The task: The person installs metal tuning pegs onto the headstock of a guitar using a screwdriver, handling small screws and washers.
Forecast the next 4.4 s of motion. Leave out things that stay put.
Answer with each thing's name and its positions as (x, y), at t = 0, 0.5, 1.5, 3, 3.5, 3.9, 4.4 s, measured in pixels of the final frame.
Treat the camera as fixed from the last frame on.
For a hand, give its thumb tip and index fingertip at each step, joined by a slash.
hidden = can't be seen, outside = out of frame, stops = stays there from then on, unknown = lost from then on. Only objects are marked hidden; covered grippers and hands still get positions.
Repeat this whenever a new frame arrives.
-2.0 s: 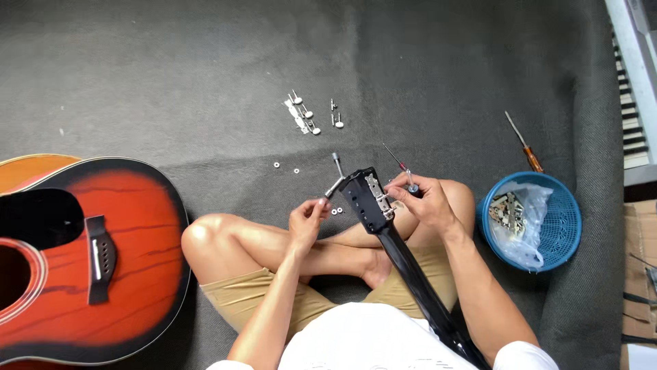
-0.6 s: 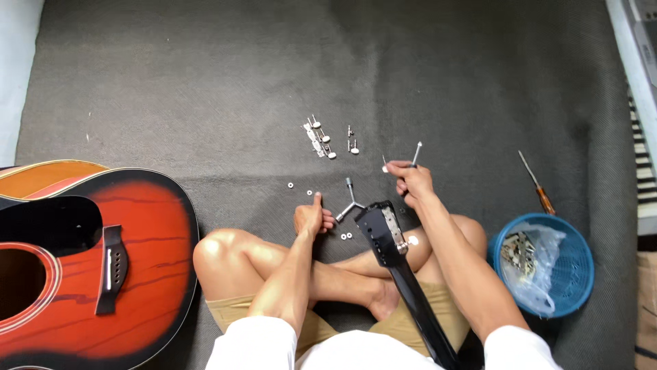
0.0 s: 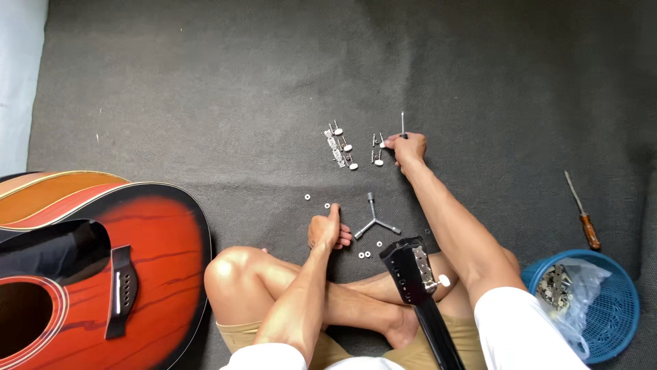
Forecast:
black-handled screwdriver: (403, 132) (395, 133) (471, 192) (466, 338) (462, 337) (462, 341) (455, 333)
left hand: (337, 206)/(348, 230) (337, 205)/(348, 229) (342, 209)/(352, 233) (425, 289)/(413, 287) (429, 291)/(418, 288) (430, 292)/(418, 289) (424, 293)/(414, 291)
right hand: (387, 142)/(390, 139) (386, 143)/(388, 141) (461, 190)/(461, 196) (463, 333)/(466, 337) (460, 333)/(463, 339) (450, 336)/(455, 338) (457, 320)/(469, 340)

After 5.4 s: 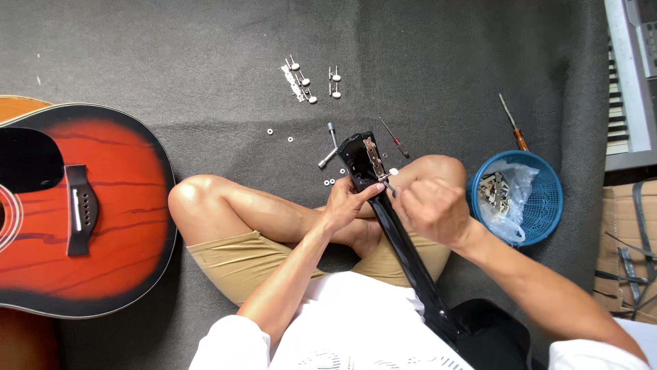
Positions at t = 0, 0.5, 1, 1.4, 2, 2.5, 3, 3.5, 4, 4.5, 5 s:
right hand: (402, 186)/(412, 202) (407, 186)/(414, 194) (400, 192)/(404, 189) (407, 193)/(412, 182) (404, 198)/(410, 188) (402, 198)/(403, 186) (410, 201)/(413, 181) (408, 199)/(415, 178) (407, 199)/(417, 174) (406, 196)/(414, 174) (412, 193)/(417, 170)

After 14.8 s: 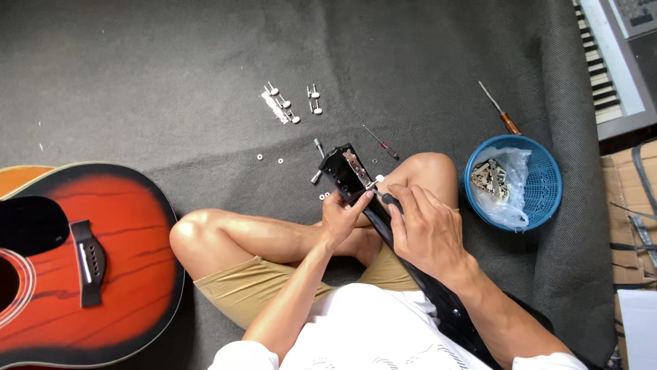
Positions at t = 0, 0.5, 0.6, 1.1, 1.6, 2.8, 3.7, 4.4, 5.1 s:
black guitar: (395, 245) (397, 244) (397, 244) (398, 244) (399, 244) (399, 245) (403, 248) (407, 265) (371, 210)
black-handled screwdriver: (389, 199) (388, 201) (388, 201) (387, 200) (386, 200) (387, 201) (416, 178) (373, 203) (370, 205)
left hand: (369, 195)/(361, 198) (370, 193)/(363, 195) (369, 193)/(363, 194) (371, 193)/(363, 194) (372, 192)/(363, 194) (372, 195)/(362, 195) (374, 194)/(364, 196) (370, 198)/(362, 196) (338, 191)/(349, 192)
right hand: (392, 205)/(389, 189) (391, 209)/(385, 189) (392, 209)/(386, 189) (390, 204)/(388, 189) (387, 203)/(389, 185) (386, 207)/(388, 186) (426, 189)/(417, 180) (372, 205)/(371, 196) (369, 194)/(370, 196)

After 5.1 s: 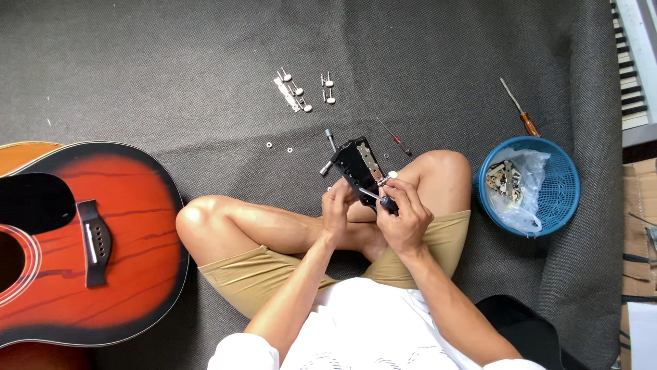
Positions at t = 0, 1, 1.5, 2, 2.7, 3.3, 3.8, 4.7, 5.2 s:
black guitar: (380, 205) (402, 243) (402, 243) (402, 243) (400, 235) stops
black-handled screwdriver: (382, 200) (397, 96) (325, 60) (363, 63) (415, 165) stops
small metal tuner post: hidden (314, 105) (316, 68) (320, 60) stops
left hand: (349, 183)/(360, 185) (318, 106)/(312, 103) (318, 70)/(316, 64) (313, 77)/(313, 72) (374, 175)/(366, 169) (375, 177)/(369, 176) stops
right hand: (382, 189)/(383, 191) (386, 97)/(388, 96) (324, 66)/(325, 62) (352, 65)/(354, 66) (395, 164)/(389, 158) (395, 167)/(389, 169) (393, 166)/(389, 174) stops

